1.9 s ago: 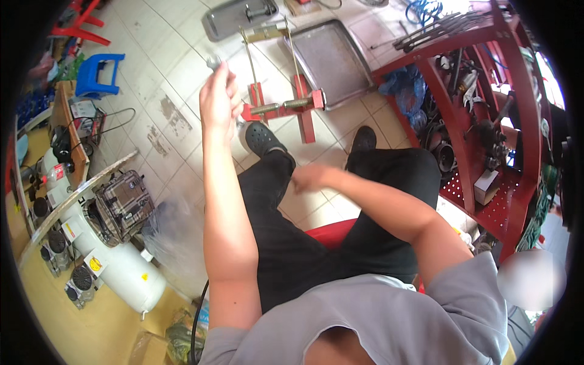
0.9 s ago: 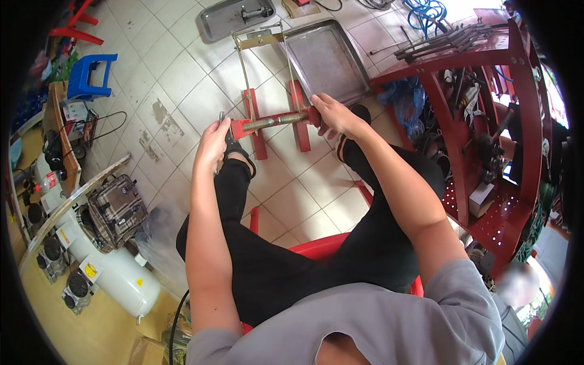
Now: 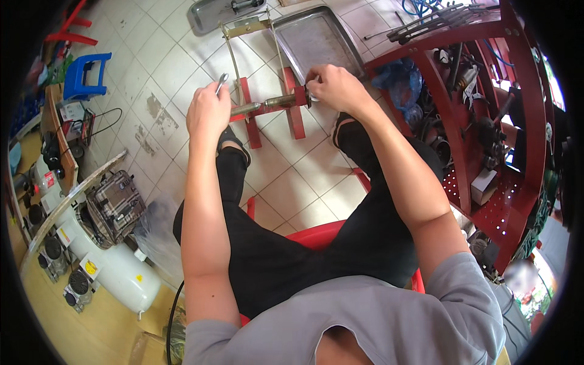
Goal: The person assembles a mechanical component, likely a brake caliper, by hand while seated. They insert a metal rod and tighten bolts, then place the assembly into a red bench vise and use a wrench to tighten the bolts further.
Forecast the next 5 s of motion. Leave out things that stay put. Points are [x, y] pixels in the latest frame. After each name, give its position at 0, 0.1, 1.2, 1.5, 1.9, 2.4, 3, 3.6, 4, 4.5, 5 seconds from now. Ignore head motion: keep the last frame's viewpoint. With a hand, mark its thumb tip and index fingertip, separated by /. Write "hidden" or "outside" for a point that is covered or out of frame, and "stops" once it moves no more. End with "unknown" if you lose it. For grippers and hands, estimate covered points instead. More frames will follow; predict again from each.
silver open-end wrench: [219, 89] [222, 88] [242, 87] [243, 87] [246, 87] [245, 89] [256, 96] stops
threaded spindle with round knob: [297, 98] [296, 99] [301, 97] [303, 97] [304, 97] [305, 97] [303, 98] [307, 97] stops
left hand: [223, 88]/[215, 94] [231, 84]/[221, 91] [253, 88]/[245, 91] [257, 89]/[248, 91] [258, 89]/[249, 91] [258, 90]/[248, 92] [264, 99]/[257, 102] [264, 101]/[257, 102] [265, 100]/[258, 102] [265, 101]/[258, 103] [263, 101]/[259, 97]
right hand: [312, 85]/[311, 85] [311, 85]/[310, 85] [315, 63]/[312, 74] [312, 58]/[315, 70] [301, 63]/[306, 75] [302, 58]/[315, 77] [290, 77]/[302, 83] [302, 65]/[318, 77] [303, 67]/[315, 77] [304, 70]/[317, 79] [304, 64]/[316, 77]

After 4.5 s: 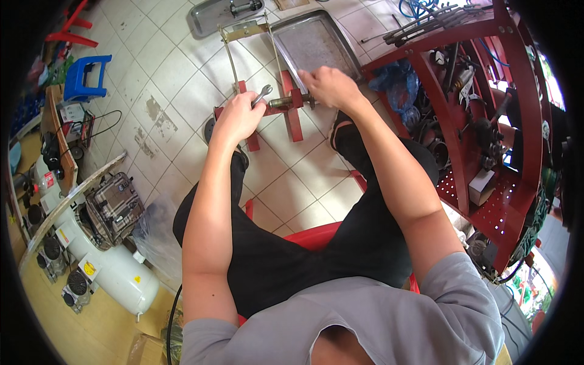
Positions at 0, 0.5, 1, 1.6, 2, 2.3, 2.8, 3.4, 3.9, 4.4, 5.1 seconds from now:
silver open-end wrench: [258, 99] [256, 96] [258, 98] [257, 96] [257, 96] [258, 95] [259, 97] [269, 101] [267, 101] [244, 83] [240, 93]
left hand: [263, 102]/[257, 104] [261, 102]/[258, 98] [263, 102]/[260, 100] [262, 103]/[258, 100] [261, 103]/[258, 99] [261, 103]/[259, 100] [262, 103]/[260, 99] [276, 100]/[269, 105] [278, 103]/[272, 103] [257, 82]/[253, 83] [255, 88]/[254, 87]
right hand: [302, 72]/[315, 81] [302, 66]/[314, 79] [300, 70]/[314, 74] [299, 60]/[312, 78] [308, 50]/[314, 65] [305, 52]/[318, 68] [300, 64]/[314, 74] [306, 64]/[318, 75] [297, 76]/[304, 81] [302, 69]/[312, 75] [320, 79]/[310, 82]

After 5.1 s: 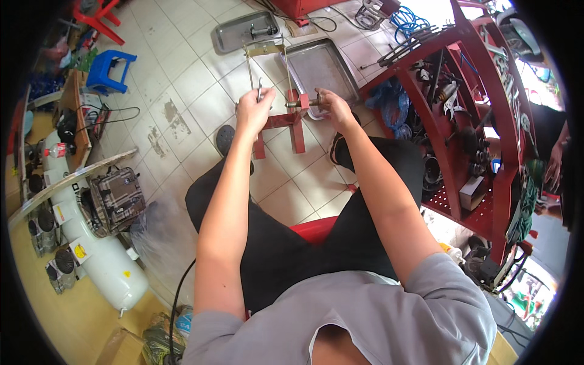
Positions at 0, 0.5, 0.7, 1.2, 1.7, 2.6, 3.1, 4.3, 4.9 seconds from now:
silver open-end wrench: [259, 94] [250, 138] [258, 128] [268, 127] [268, 129] [272, 124] [273, 123] [275, 125] [283, 132]
left hand: [272, 90]/[270, 91] [252, 113]/[259, 116] [259, 101]/[271, 104] [274, 104]/[281, 108] [275, 105]/[281, 110] [282, 104]/[288, 109] [282, 105]/[287, 111] [286, 106]/[290, 113] [298, 113]/[299, 122]
right hand: [323, 93]/[315, 96] [324, 82]/[324, 91] [319, 93]/[317, 101] [328, 74]/[329, 81] [332, 79]/[330, 94] [332, 77]/[327, 87] [333, 79]/[333, 92] [330, 77]/[333, 84] [330, 78]/[335, 85]

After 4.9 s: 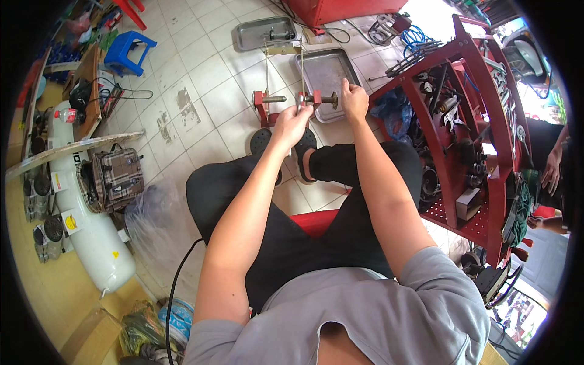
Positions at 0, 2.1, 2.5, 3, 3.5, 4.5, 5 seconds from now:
silver open-end wrench: [295, 123] [318, 149] [312, 149] [314, 151] [315, 150] [316, 151] [320, 149]
left hand: [310, 107]/[311, 115] [322, 157]/[312, 157] [316, 157]/[301, 157] [318, 160]/[304, 159] [320, 159]/[305, 159] [321, 161]/[305, 161] [324, 160]/[309, 160]
right hand: [342, 81]/[346, 89] [339, 81]/[342, 86] [335, 79]/[338, 85] [331, 86]/[338, 87] [340, 79]/[340, 87] [348, 77]/[346, 86] [354, 76]/[350, 85]

